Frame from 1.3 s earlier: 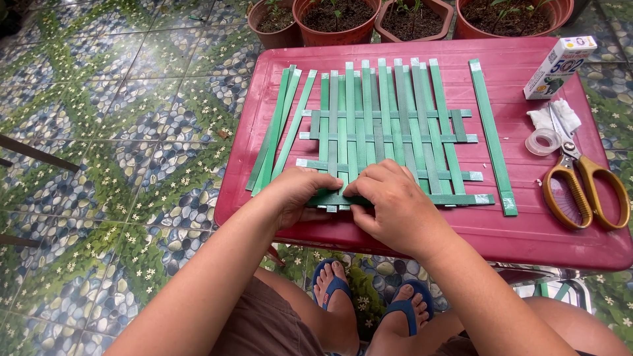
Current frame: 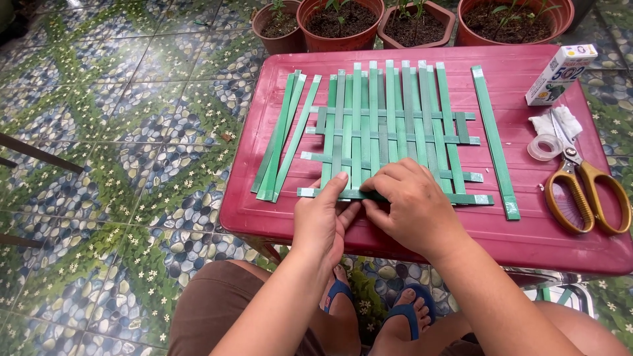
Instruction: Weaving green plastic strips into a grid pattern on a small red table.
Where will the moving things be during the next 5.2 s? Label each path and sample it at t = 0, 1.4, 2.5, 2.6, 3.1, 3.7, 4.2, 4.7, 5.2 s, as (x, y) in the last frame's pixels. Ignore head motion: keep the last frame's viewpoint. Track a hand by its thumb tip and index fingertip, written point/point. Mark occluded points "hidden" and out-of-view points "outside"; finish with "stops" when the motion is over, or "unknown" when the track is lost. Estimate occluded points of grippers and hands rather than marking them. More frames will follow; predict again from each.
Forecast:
left hand: (346, 173)/(335, 177) (353, 182)/(337, 188) (353, 191)/(326, 181) (352, 191)/(328, 180) (348, 189)/(329, 177) stops

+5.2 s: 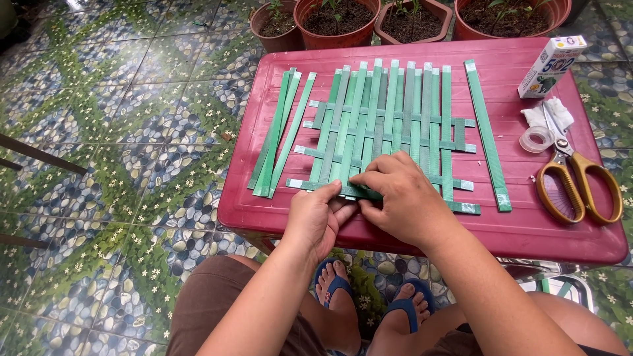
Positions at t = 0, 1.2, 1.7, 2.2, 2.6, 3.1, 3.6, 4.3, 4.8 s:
left hand: (340, 182)/(333, 180) (335, 181)/(340, 181) (335, 178)/(341, 179) (336, 179)/(342, 180) (333, 177)/(345, 175) stops
right hand: (362, 199)/(353, 182) (368, 201)/(359, 171) stops

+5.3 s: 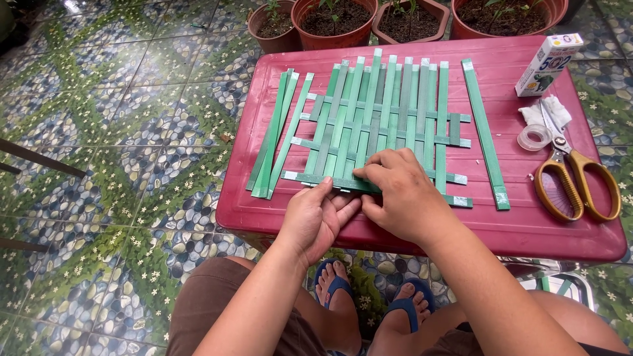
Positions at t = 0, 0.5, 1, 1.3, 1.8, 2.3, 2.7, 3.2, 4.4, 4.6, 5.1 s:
left hand: (330, 178)/(342, 173) (331, 178)/(339, 175) (331, 177)/(338, 175) (331, 177)/(337, 177) (341, 179)/(338, 179) (341, 177)/(334, 183) (338, 178)/(335, 182) (337, 178)/(334, 181) (334, 177)/(336, 175) (332, 179)/(334, 173) (333, 177)/(332, 167)

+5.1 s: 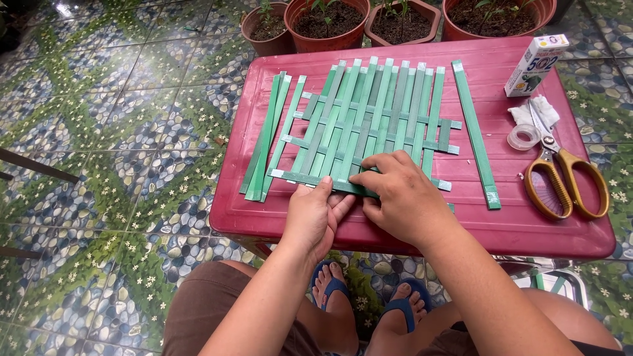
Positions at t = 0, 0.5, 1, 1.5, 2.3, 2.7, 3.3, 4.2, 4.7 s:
left hand: (327, 179)/(326, 169) (328, 177)/(326, 167) (339, 181)/(331, 171) (333, 177)/(336, 174) (346, 173)/(339, 179) (343, 177)/(344, 179) (340, 176)/(340, 178) stops
right hand: (370, 197)/(357, 183) (371, 196)/(356, 181) (372, 197)/(367, 181) (375, 196)/(362, 179) (375, 199)/(371, 179) (372, 200)/(366, 177) (371, 200)/(364, 181) stops

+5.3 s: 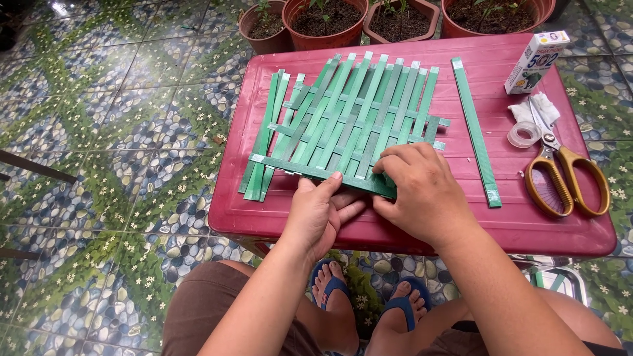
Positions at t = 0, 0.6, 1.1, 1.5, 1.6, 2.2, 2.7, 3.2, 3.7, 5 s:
right hand: (377, 195)/(379, 173) (373, 196)/(374, 177) (371, 194)/(372, 178) (369, 195)/(369, 174) (371, 196)/(368, 174) (372, 194)/(370, 177) (371, 195)/(366, 172) (369, 193)/(366, 172) (369, 193)/(367, 174) (418, 161)/(426, 130)

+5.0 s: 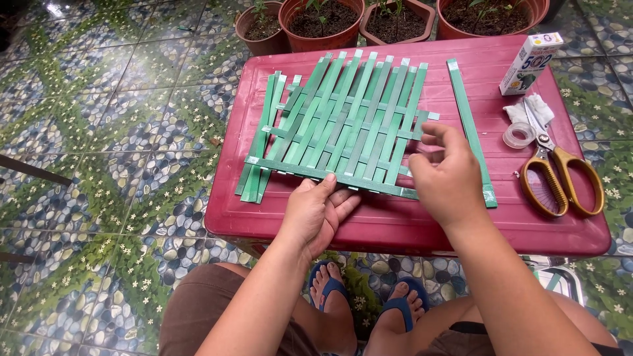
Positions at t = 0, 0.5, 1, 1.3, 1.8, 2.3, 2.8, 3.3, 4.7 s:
woven green plastic strip grid: (347, 125) (351, 126) (353, 123) (357, 121) (358, 120) (372, 54) (356, 97) (359, 106) (368, 108)
left hand: (330, 176)/(332, 175) (336, 180)/(336, 176) (339, 173)/(341, 179) (338, 170)/(351, 180) (338, 172)/(344, 182) (241, 109)/(230, 93) (259, 120)/(261, 114) (256, 128)/(256, 127) (287, 158)/(287, 154)
right hand: (417, 159)/(425, 129) (404, 157)/(425, 146) (408, 160)/(410, 155) (420, 149)/(397, 154) (401, 178)/(393, 166) (411, 163)/(404, 144) (412, 163)/(401, 150) (418, 147)/(418, 154) (419, 164)/(408, 158)

